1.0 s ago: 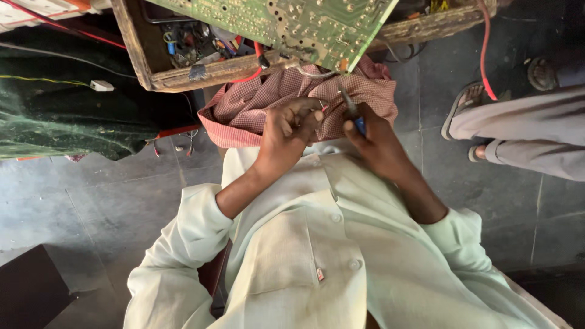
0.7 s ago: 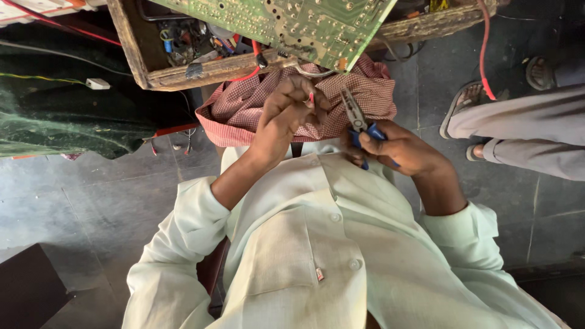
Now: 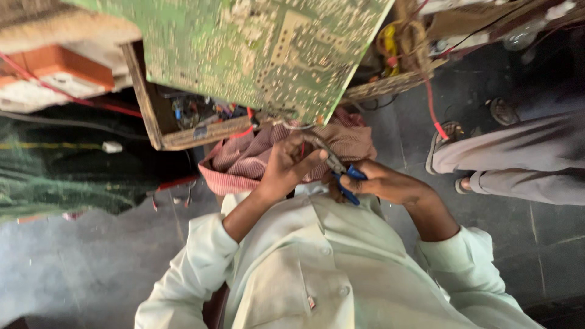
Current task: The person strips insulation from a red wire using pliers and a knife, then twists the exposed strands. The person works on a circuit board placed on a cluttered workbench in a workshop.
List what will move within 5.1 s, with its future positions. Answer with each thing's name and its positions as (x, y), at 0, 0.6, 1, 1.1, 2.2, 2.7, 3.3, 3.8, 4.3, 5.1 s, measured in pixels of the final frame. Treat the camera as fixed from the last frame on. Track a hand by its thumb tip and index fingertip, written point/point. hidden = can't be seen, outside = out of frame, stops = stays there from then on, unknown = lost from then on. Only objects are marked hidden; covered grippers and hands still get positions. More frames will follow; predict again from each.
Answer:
blue-handled pliers: (339, 171) (410, 91) (383, 76) stops
short red wire piece: (302, 150) hidden hidden hidden (319, 150) (322, 156) (308, 178) (307, 165) (310, 165) (302, 167)
left hand: (325, 155)/(324, 149) (318, 158)/(322, 159) (319, 155)/(324, 156) (320, 155)/(326, 156) (319, 161)/(320, 122) (327, 167)/(320, 124) (307, 165)/(307, 163) (301, 169)/(302, 157) (310, 173)/(311, 157) (302, 171)/(305, 159)
right hand: (342, 181)/(339, 186) (399, 121)/(414, 91) (352, 145)/(356, 113) (349, 151)/(348, 122) unknown

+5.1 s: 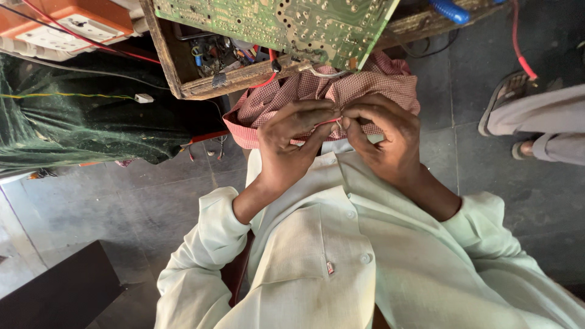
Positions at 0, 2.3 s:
short red wire piece: (330, 122) (191, 104)
left hand: (330, 126)/(333, 112) (192, 110)/(185, 100)

